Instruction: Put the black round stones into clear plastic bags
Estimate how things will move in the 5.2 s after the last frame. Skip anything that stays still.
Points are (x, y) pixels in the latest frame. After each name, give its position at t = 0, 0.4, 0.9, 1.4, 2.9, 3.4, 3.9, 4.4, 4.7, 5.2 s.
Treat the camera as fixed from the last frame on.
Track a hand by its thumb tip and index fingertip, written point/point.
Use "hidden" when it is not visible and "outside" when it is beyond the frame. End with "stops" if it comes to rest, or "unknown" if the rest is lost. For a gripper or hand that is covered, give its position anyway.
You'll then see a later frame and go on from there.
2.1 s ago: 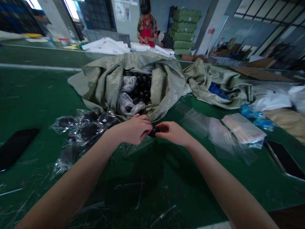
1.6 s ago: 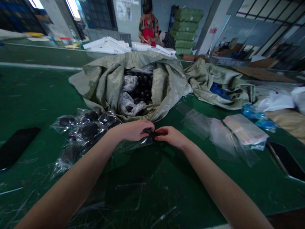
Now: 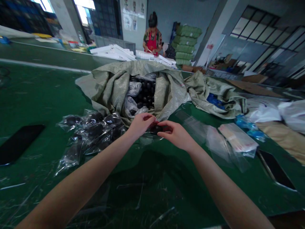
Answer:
black round stone: (156, 129) (155, 125) (155, 121) (154, 122) hidden (157, 133) (154, 142) (155, 144) (155, 144) (165, 137)
small clear plastic bag: (152, 134) (153, 131) (154, 125) (153, 126) (157, 122) (160, 125) (157, 135) (156, 137) (156, 136) (168, 131)
left hand: (156, 118)/(157, 120) (152, 113)/(154, 115) (148, 109)/(152, 110) (148, 110)/(151, 110) (152, 120)/(153, 116) (152, 121)/(154, 116) (152, 129)/(155, 127) (153, 126)/(153, 127) (155, 126)/(153, 127) (161, 132)/(161, 130)
right hand: (158, 134)/(156, 126) (164, 126)/(165, 121) (166, 119)/(167, 111) (164, 119)/(167, 110) (163, 123)/(166, 112) (166, 124)/(166, 113) (167, 134)/(166, 126) (161, 136)/(162, 136) (160, 137)/(160, 139) (172, 132)/(172, 133)

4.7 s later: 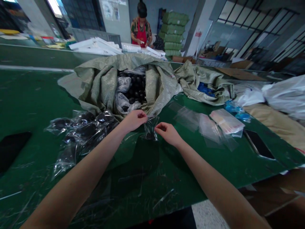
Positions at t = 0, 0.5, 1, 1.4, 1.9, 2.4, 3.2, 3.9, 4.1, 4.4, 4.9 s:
black round stone: (150, 136) (159, 128) (160, 124) (159, 124) (161, 128) (159, 130) (159, 129) (157, 129) (157, 129) (159, 134) (159, 135)
small clear plastic bag: (151, 128) (161, 122) (162, 118) (161, 119) (162, 120) (160, 121) (161, 125) (158, 125) (157, 126) (159, 133) (160, 133)
left hand: (148, 119)/(147, 120) (155, 123)/(155, 122) (156, 118)/(155, 118) (153, 118)/(152, 119) (154, 121)/(154, 122) (153, 121)/(152, 122) (153, 121)/(150, 122) (152, 117)/(148, 115) (150, 117)/(147, 114) (162, 123)/(164, 124) (162, 125)/(163, 126)
right hand: (155, 129)/(155, 130) (165, 122)/(166, 123) (170, 121)/(170, 123) (170, 121)/(171, 122) (169, 122)/(170, 124) (164, 128)/(164, 130) (171, 116)/(171, 117) (169, 119)/(168, 120) (168, 120)/(166, 121) (163, 123)/(162, 123) (164, 126)/(160, 126)

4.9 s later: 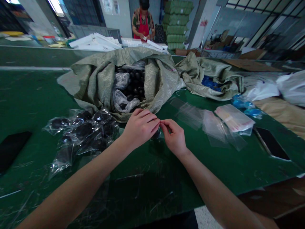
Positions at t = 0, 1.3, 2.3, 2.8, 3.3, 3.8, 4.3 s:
black round stone: (157, 134) (158, 133) (165, 133) (157, 129) (155, 128) (157, 128) (157, 129)
small clear plastic bag: (158, 132) (160, 129) (165, 127) (157, 125) stops
left hand: (159, 124)/(161, 125) (129, 101)/(123, 104) (161, 128)/(162, 128) (153, 120)/(152, 121) (152, 119)/(149, 120) stops
right hand: (162, 125)/(158, 125) (171, 120)/(170, 120) (177, 116)/(176, 117) (167, 119)/(166, 118) (161, 125)/(161, 125) (166, 124)/(166, 124) (165, 119)/(165, 119)

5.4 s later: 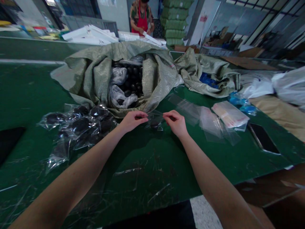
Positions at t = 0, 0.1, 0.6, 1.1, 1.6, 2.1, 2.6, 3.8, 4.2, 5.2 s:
right hand: (164, 116)/(163, 116) (164, 116)/(163, 116) (164, 123)/(163, 121) (161, 124)/(160, 124) (161, 123)/(162, 123) (162, 126)/(163, 126) (164, 115)/(163, 113) (162, 120)/(164, 120) (162, 120)/(164, 120) (157, 123)/(162, 117)

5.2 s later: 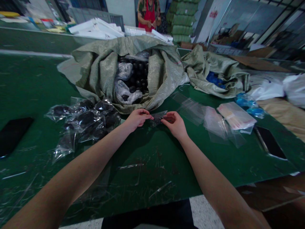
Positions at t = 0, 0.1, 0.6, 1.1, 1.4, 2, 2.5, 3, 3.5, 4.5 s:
small clear plastic bag: (157, 118) (157, 118) (158, 119) (159, 119) (158, 120) (159, 121) (159, 121) (159, 112) (158, 119) (158, 121)
left hand: (152, 116)/(149, 114) (152, 116)/(149, 114) (153, 117)/(149, 116) (154, 120)/(150, 116) (153, 121)/(148, 118) (155, 121)/(153, 120) (155, 121)/(154, 120) (154, 111)/(151, 108) (154, 117)/(151, 115) (161, 123)/(158, 121)
right hand: (161, 120)/(166, 115) (161, 120)/(167, 115) (163, 120)/(165, 114) (164, 118)/(166, 116) (163, 120)/(165, 118) (167, 120)/(167, 118) (165, 124)/(166, 118) (173, 116)/(171, 113) (163, 124)/(164, 122) (163, 123)/(159, 117)

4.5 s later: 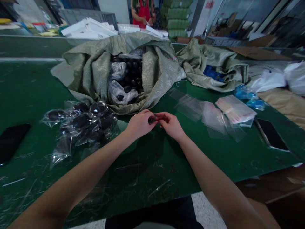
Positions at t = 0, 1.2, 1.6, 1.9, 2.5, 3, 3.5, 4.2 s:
black round stone: (152, 120) (154, 122) (155, 122) (154, 122) (157, 131) (157, 129) (157, 128) (158, 121)
left hand: (157, 122)/(155, 119) (148, 108)/(147, 113) (154, 122)/(150, 121) (148, 116)/(148, 118) (145, 111)/(145, 115) (149, 106)/(148, 114) (150, 111)/(150, 115) (149, 112)/(150, 110)
right hand: (160, 121)/(155, 116) (161, 120)/(160, 118) (160, 121)/(160, 118) (161, 122)/(160, 117) (161, 126)/(158, 119) (161, 112)/(160, 115) (164, 110)/(164, 112) (166, 110)/(166, 109)

